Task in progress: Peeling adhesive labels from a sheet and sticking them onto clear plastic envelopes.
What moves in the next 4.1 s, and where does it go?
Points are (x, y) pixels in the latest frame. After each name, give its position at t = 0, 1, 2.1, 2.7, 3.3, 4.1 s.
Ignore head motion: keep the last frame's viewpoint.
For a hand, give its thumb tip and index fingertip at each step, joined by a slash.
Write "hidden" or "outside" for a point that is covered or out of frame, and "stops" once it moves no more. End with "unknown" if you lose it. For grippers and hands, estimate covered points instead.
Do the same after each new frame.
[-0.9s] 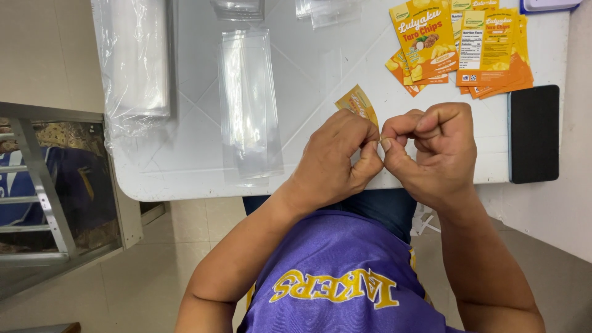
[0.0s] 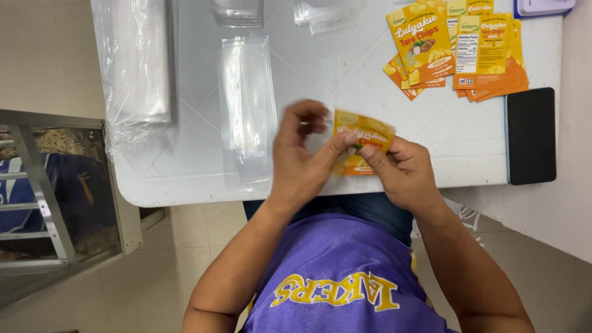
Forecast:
yellow taro chips label: (362, 143) (343, 113) stops
left hand: (353, 136)/(323, 108) (331, 113)/(325, 114) (337, 134)/(327, 117) stops
right hand: (366, 146)/(357, 143) (355, 120)/(370, 118) (356, 122)/(370, 126) (356, 122)/(370, 122) stops

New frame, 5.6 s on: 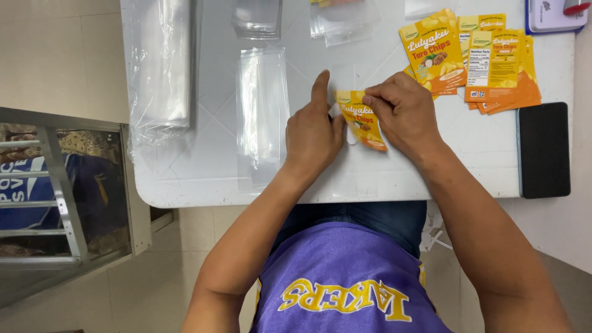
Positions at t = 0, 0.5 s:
white label backing paper: (346, 128) (360, 224)
left hand: (340, 119)/(324, 75) (346, 231)/(338, 222)
right hand: (367, 95)/(365, 91) (337, 154)/(367, 95)

